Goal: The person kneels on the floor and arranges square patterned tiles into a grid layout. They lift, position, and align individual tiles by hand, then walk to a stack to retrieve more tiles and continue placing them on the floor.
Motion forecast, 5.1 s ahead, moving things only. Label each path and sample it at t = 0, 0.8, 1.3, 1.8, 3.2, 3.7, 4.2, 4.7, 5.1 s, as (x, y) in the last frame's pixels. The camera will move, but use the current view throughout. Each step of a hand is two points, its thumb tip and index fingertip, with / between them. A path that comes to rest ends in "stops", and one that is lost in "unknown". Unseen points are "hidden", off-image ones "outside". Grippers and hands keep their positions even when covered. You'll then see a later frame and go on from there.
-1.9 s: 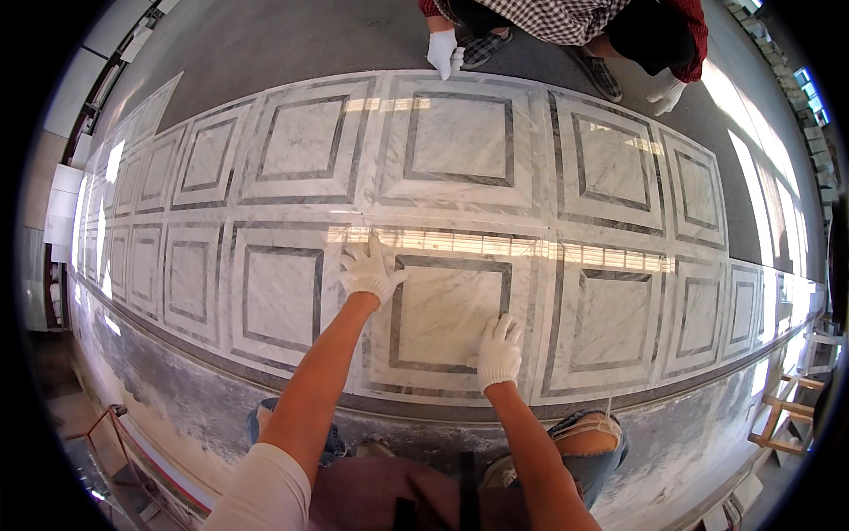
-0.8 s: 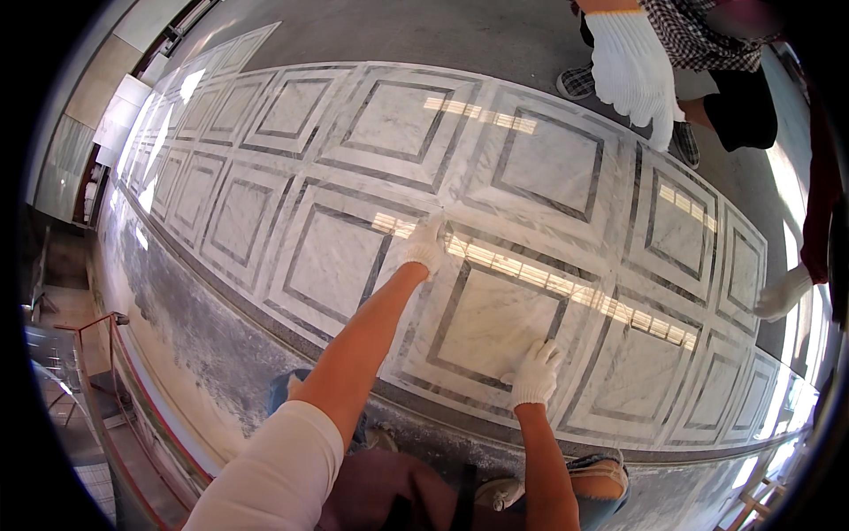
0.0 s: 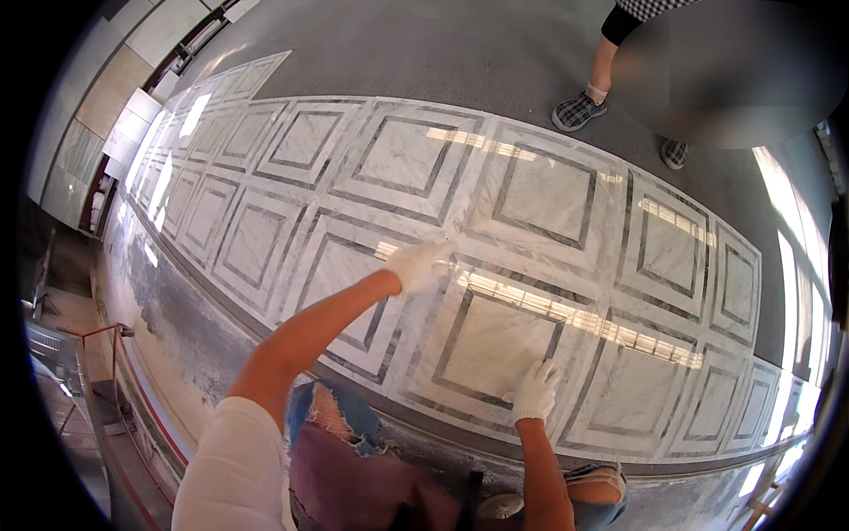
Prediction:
left hand: (445, 267)/(453, 246) (341, 512)/(358, 500) outside unknown
right hand: (509, 398)/(540, 364) (520, 376)/(523, 360) outside unknown

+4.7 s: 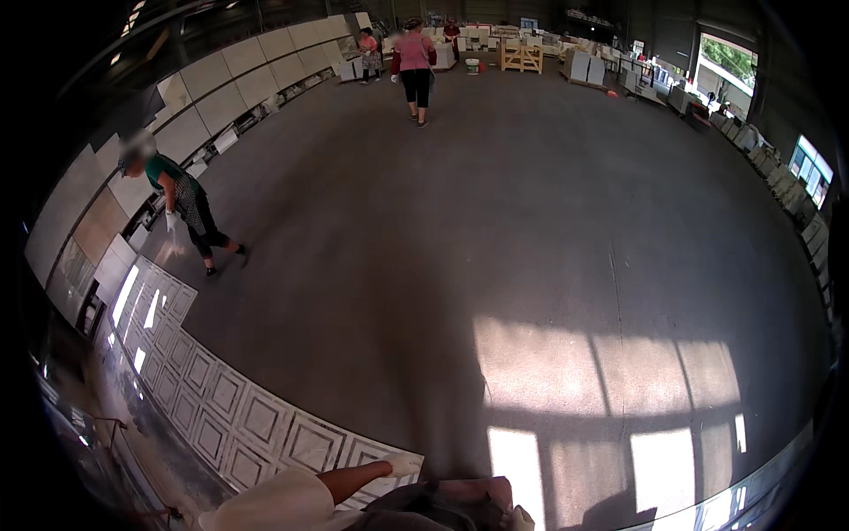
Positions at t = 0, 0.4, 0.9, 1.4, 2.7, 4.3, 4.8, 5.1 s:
left hand: (420, 471)/(422, 466) (417, 402)/(417, 403) (427, 349)/(424, 354) (452, 182)/(450, 187) (412, 105)/(412, 108) (413, 31)/(416, 30) (403, 40)/(403, 40) (391, 54)/(390, 56)
right hand: (515, 507)/(506, 507) (584, 411)/(580, 415) (484, 206)/(480, 212) (555, 208)/(555, 215) (497, 108)/(496, 110) (411, 55)/(411, 57) (420, 70)/(421, 71) (410, 60)/(410, 61)

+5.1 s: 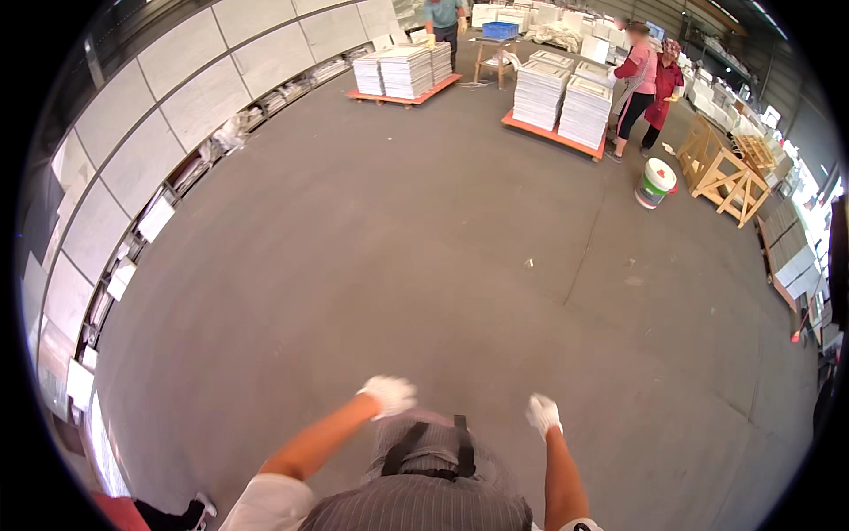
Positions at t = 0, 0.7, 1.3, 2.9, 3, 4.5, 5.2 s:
plain white square sheet: (402, 53) (402, 53) (402, 53) (402, 53) (402, 53) (418, 62) (444, 60)
left hand: (412, 405)/(406, 403) (417, 222)/(418, 228) (398, 195)/(398, 199) (384, 118)/(382, 122) (378, 104)/(377, 108) (393, 66)/(393, 68) (419, 54)/(421, 59)
right hand: (536, 403)/(533, 406) (523, 332)/(519, 342) (501, 146)/(502, 150) (451, 95)/(452, 97) (456, 99)/(457, 101) (418, 60)/(426, 62) (452, 55)/(452, 59)

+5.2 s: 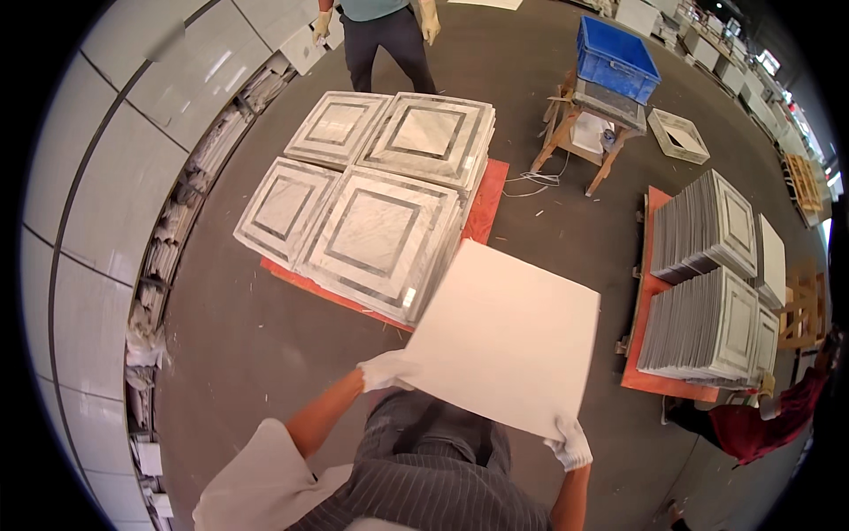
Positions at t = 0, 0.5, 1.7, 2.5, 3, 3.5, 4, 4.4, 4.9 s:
plain white square sheet: (504, 339) (620, 291) (716, 166) (684, 110) (684, 110) hidden hidden hidden hidden
left hand: (416, 366)/(424, 361) (482, 300)/(482, 304) (575, 204)/(573, 209) (622, 179)/(617, 186) (567, 164)/(562, 170) (531, 210)/(534, 212) (471, 175)/(461, 184) (466, 190)/(460, 204) (490, 181)/(493, 192)
right hand: (561, 415)/(556, 410) (653, 366)/(649, 363) (723, 156)/(723, 159) (674, 153)/(669, 163) (626, 138)/(619, 142) (545, 98)/(542, 108) (495, 110)/(490, 108) (493, 112)/(490, 112) (484, 97)/(483, 98)

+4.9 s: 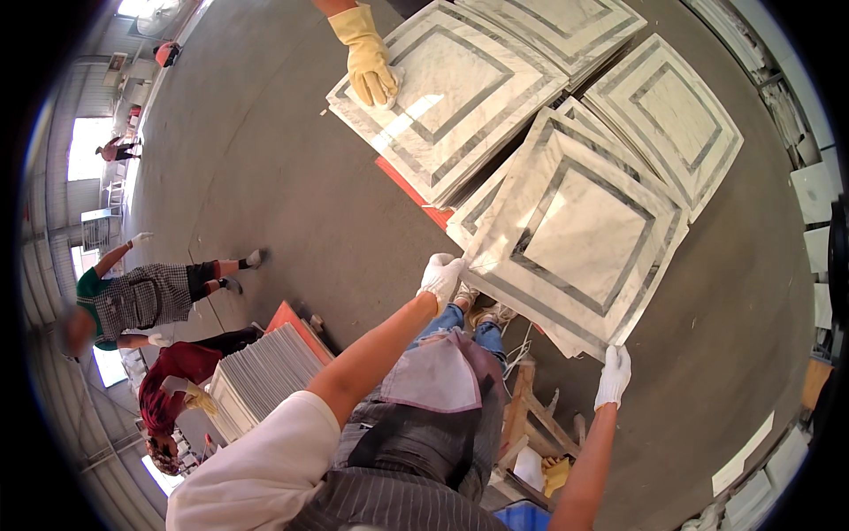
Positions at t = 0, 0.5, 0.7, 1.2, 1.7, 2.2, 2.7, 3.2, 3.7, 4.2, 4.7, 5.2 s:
marble tile with gray square borders: (584, 234) (573, 234) (581, 235) (581, 234) (582, 234) (582, 237) (580, 237) (586, 236) (603, 236) (609, 234) (602, 233) (579, 204)
plain white square sheet: hidden hidden hidden hidden hidden hidden hidden (637, 342) (637, 354) (649, 346) (694, 446) (671, 525)
left hand: (464, 261)/(457, 259) (450, 266)/(471, 259) (451, 269)/(471, 260) (467, 261)/(477, 269) (464, 268)/(462, 271) (452, 250)/(466, 258) (475, 252)/(474, 257) (482, 256)/(492, 254) (496, 248)/(507, 248) (495, 238)/(509, 244) (487, 234)/(500, 240) (481, 222)/(489, 230)
right hand: (613, 347)/(620, 346) (559, 347)/(556, 361) (529, 327)/(521, 322) (495, 302)/(481, 295) (485, 293)/(478, 285) (467, 293)/(480, 287) (469, 294)/(478, 289) (492, 332)/(503, 325) (600, 387)/(601, 373) (642, 413)/(640, 398) outside/(680, 526) outside

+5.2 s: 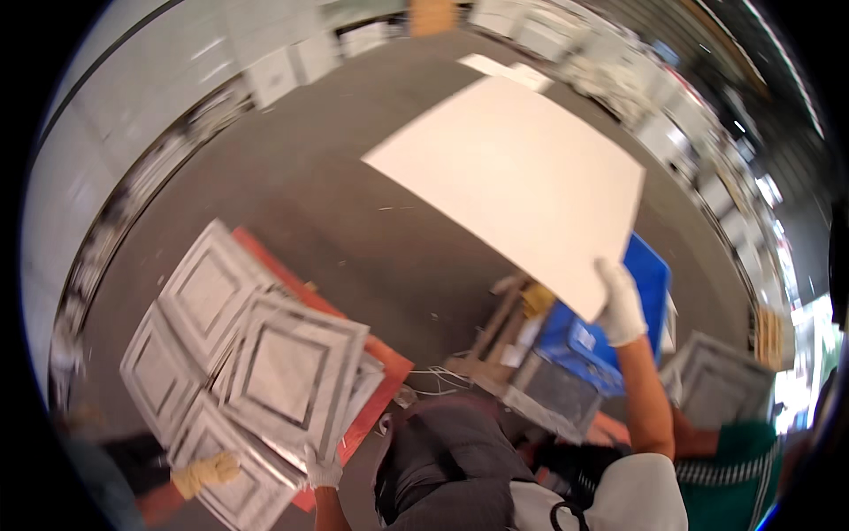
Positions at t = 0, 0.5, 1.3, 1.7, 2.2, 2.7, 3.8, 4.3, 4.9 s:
marble tile with gray square borders: (285, 372) (288, 366) (287, 367) (282, 375) (301, 365) (307, 359) (300, 356) (295, 367) (302, 367)
plain white square sheet: (520, 179) (692, 304) (729, 353) (688, 302) hidden hidden hidden hidden hidden
left hand: (305, 445)/(312, 438) (305, 434)/(315, 430) (309, 428)/(321, 425) (314, 437)/(329, 429) (332, 430)/(336, 425) (342, 420)/(351, 416) (346, 414)/(355, 412) (328, 424)/(333, 423) (327, 432)/(348, 429)
right hand: (602, 262)/(592, 256) (702, 378)/(695, 363) (729, 388)/(722, 384) (665, 396)/(654, 400) (516, 420)/(513, 424) (396, 431)/(397, 427) (313, 432)/(307, 426) (363, 265)/(376, 267) (323, 294)/(328, 307)

